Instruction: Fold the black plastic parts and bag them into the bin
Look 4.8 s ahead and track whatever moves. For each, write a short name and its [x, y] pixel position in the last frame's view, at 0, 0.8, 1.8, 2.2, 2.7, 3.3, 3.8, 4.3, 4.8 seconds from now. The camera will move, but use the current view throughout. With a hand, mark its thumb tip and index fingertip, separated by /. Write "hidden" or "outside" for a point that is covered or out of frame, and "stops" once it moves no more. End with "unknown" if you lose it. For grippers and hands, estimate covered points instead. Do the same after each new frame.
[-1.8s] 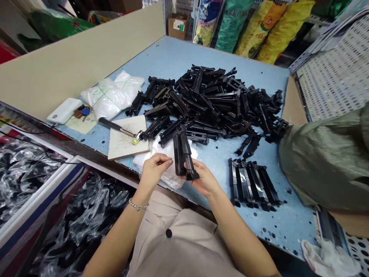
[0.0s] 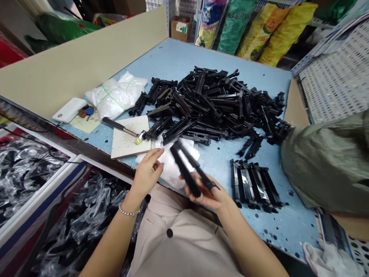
black plastic folding part: [240, 184] [240, 183] [180, 156] [197, 158] [177, 160] hidden hidden hidden hidden
black plastic folding part: [256, 186] [256, 186] [256, 186] [256, 186] [256, 186] [248, 183] [219, 174] [190, 149] [187, 169]
left hand: [160, 163]/[164, 151] [107, 184]/[108, 178] [175, 162]/[169, 163] [157, 162]/[167, 159] [185, 197]/[196, 179] [136, 168]/[136, 167] [179, 155]/[174, 158] [168, 152]/[165, 155] [167, 161]/[175, 148]
right hand: [192, 178]/[187, 179] [233, 180]/[234, 177] [182, 161]/[179, 164] [196, 167]/[192, 168] [180, 178]/[180, 169] [254, 189]/[257, 181] [221, 181]/[216, 176] [189, 155]/[188, 157] [190, 174]/[185, 175]

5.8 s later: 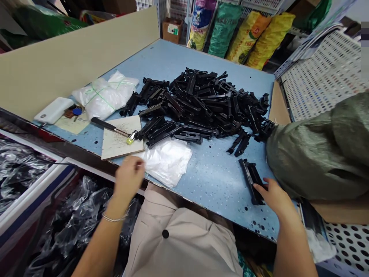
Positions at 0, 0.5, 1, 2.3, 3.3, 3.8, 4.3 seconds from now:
black plastic folding part: [253, 181] [222, 167] [179, 147] [175, 168] hidden hidden hidden
black plastic folding part: hidden hidden hidden hidden [202, 145] [217, 170] [214, 170]
left hand: [144, 165]/[144, 165] [172, 152]/[168, 156] [163, 154]/[154, 153] [155, 161]/[162, 144] [135, 180]/[136, 176] [212, 169]/[211, 159] [206, 158]/[205, 155]
right hand: [256, 185]/[262, 180] [220, 177]/[214, 170] [180, 157]/[177, 158] [183, 177]/[180, 180] [211, 150]/[210, 144] [220, 169]/[217, 169] [205, 197]/[208, 197]

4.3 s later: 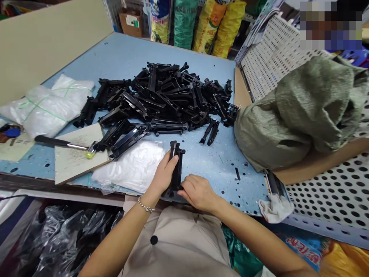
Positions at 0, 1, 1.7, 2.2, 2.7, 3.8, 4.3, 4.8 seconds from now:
black plastic folding part: [175, 169] [199, 187] stops
black plastic folding part: hidden [195, 161] [171, 170] [175, 171] [204, 185] stops
black plastic folding part: hidden hidden hidden hidden [171, 144] [168, 164] [186, 184] [186, 184]
black plastic folding part: hidden hidden hidden hidden hidden hidden [195, 119] [184, 154]
left hand: [174, 156]/[176, 153] [198, 167]/[187, 145] [180, 156]/[176, 146] [177, 164]/[176, 157] unknown
right hand: [179, 195]/[184, 194] [204, 147]/[198, 153] [180, 185]/[184, 184] [183, 148]/[178, 149] [183, 154]/[180, 156] [174, 176]/[179, 183] [199, 118]/[200, 117] [196, 148]/[193, 143]

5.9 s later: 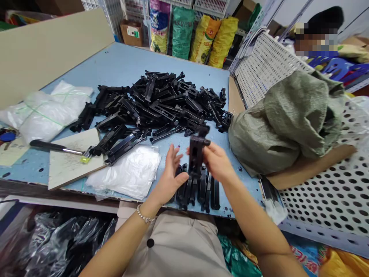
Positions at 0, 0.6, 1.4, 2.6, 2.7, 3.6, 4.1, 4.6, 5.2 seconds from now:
black plastic folding part: [180, 183] [180, 183] [180, 183] [180, 183] [180, 183] [180, 183] [180, 183] [172, 169] [149, 158]
black plastic folding part: [194, 146] [164, 173] [160, 196] [128, 152] [131, 148] [117, 184] [85, 188] hidden hidden
small clear plastic bag: hidden hidden [125, 174] [123, 166] [123, 172] [120, 170] [94, 182] hidden hidden
small clear plastic bag: hidden hidden hidden hidden hidden hidden [127, 169] [134, 168] [135, 168]
left hand: [185, 172]/[176, 150] [170, 160]/[173, 166] [165, 173]/[174, 190] [125, 166]/[120, 168] [121, 167]/[113, 169] [111, 177]/[116, 157] [109, 221]/[120, 199] [140, 173]/[138, 173] [133, 164]/[133, 166]

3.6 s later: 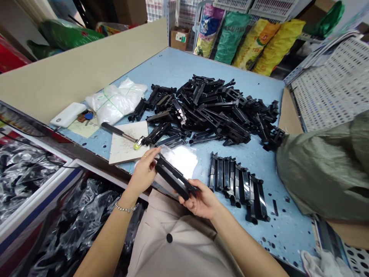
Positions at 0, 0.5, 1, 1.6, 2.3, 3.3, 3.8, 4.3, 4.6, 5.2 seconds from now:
black plastic folding part: [229, 179] [229, 179] [229, 179] [229, 179] [229, 179] [229, 179] [216, 182] [195, 157] [193, 155] [193, 173]
black plastic folding part: [216, 172] [216, 172] [210, 175] [200, 160] [187, 174] [132, 218] hidden hidden hidden hidden
black plastic folding part: [174, 177] [154, 173] hidden hidden hidden hidden hidden hidden hidden hidden
small clear plastic bag: [168, 163] [154, 169] hidden hidden hidden hidden hidden hidden hidden hidden
small clear plastic bag: hidden [177, 165] [174, 164] [176, 164] [173, 170] [134, 219] hidden hidden hidden hidden
left hand: [158, 167]/[164, 150] [157, 207]/[169, 190] [180, 170]/[177, 169] [178, 160]/[175, 162] [169, 173]/[180, 161] [136, 220]/[142, 208] [183, 164]/[183, 165] [178, 161]/[173, 162] [163, 160]/[166, 159] [169, 182]/[183, 171]
right hand: [191, 180]/[181, 192] [175, 208]/[168, 186] [215, 183]/[217, 172] [202, 169]/[196, 169] [191, 183]/[186, 175] [196, 193]/[190, 188] [227, 170]/[217, 167] [191, 165]/[185, 164] [190, 165]/[187, 166] [197, 179]/[194, 181]

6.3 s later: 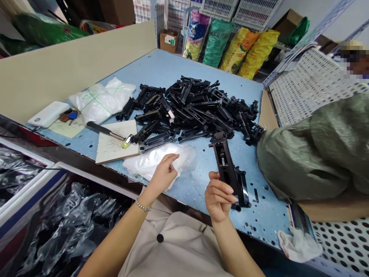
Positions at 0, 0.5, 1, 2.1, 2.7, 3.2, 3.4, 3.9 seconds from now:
black plastic folding part: [225, 177] [225, 177] [225, 177] [207, 163] [183, 154] [178, 167] [177, 167] [153, 174]
black plastic folding part: [225, 168] [201, 176] [169, 187] hidden hidden hidden hidden hidden
small clear plastic bag: [179, 159] [192, 155] [172, 182] hidden hidden hidden hidden hidden
small clear plastic bag: hidden hidden [161, 161] [165, 156] [161, 161] [154, 158] [156, 157] [153, 168]
left hand: [173, 171]/[181, 157] [181, 173]/[191, 154] [162, 197]/[169, 180] [164, 156]/[160, 158] [150, 158]/[153, 156] [157, 178]/[168, 163] [150, 173]/[154, 157] [161, 209]/[172, 194]
right hand: [219, 180]/[221, 176] [205, 184]/[202, 186] [181, 195]/[176, 196] [207, 172]/[202, 168] [185, 164]/[183, 165] [181, 174]/[178, 176] [182, 181]/[181, 183] [169, 194]/[166, 184]

